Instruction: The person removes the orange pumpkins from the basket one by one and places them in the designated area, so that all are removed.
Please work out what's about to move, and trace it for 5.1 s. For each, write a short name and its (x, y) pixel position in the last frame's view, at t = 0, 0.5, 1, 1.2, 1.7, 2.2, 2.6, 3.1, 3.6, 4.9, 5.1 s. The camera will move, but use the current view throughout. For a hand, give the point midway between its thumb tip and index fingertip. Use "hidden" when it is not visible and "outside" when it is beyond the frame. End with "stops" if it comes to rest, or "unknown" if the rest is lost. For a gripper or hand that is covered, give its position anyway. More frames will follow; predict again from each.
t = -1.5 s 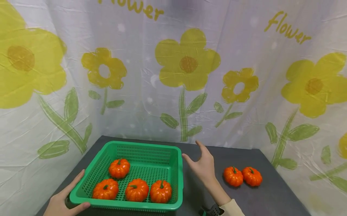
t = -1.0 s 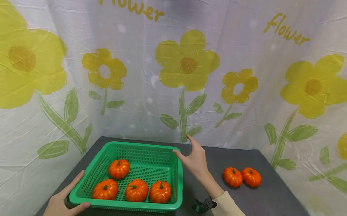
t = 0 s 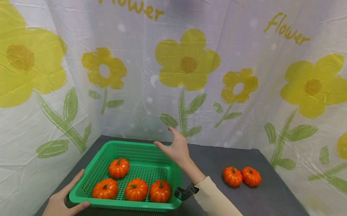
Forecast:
small orange pumpkin: (119, 168) (119, 168) (119, 168) (119, 168) (119, 168) (119, 168) (119, 168) (119, 168) (120, 166) (119, 160) (120, 160)
right hand: (158, 134) (144, 134) (135, 137) (131, 138) (127, 142) (120, 157) (119, 165) (119, 166) (121, 164) (119, 160) (121, 160)

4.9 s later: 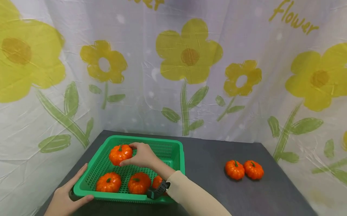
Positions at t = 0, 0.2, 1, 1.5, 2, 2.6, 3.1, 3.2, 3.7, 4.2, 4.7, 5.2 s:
small orange pumpkin: (121, 155) (122, 155) (134, 155) (143, 156) (152, 155) (164, 154) (179, 154) (181, 154) (193, 158) (204, 163) (210, 166) (214, 169)
right hand: (121, 155) (123, 155) (134, 154) (143, 154) (152, 154) (164, 154) (179, 154) (181, 154) (193, 159) (203, 164) (209, 166) (213, 170)

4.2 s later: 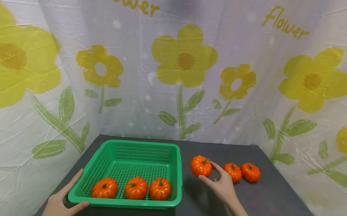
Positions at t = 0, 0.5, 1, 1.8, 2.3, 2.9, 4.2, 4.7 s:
small orange pumpkin: (201, 166) (208, 169) (211, 172) stops
right hand: (200, 167) (206, 169) (211, 172) (212, 174) (212, 175) (213, 174) (214, 167) (209, 162)

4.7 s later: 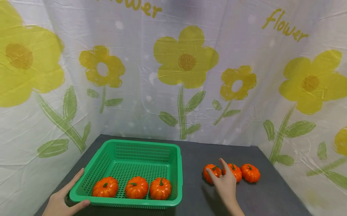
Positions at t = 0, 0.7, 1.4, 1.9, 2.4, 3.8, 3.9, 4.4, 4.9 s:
right hand: (209, 163) (191, 155) (164, 156) (154, 164) (151, 174) (156, 186) (156, 186) (156, 185) (155, 181)

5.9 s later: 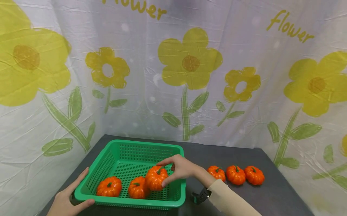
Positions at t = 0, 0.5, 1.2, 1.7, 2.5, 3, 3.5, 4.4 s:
small orange pumpkin: (157, 178) (156, 175) (164, 169) (176, 166) (203, 166) (220, 169) (232, 172) (256, 180)
right hand: (155, 174) (155, 172) (162, 167) (175, 163) (202, 165) (219, 167) (232, 171) (256, 179)

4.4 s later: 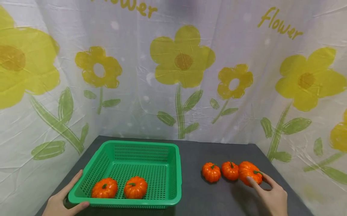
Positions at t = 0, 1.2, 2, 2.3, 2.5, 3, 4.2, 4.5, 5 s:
small orange pumpkin: (250, 175) (263, 193) (259, 190) stops
right hand: (250, 174) (263, 193) (260, 190) (260, 190) (260, 189) (264, 186) (233, 168) (219, 166) (202, 163)

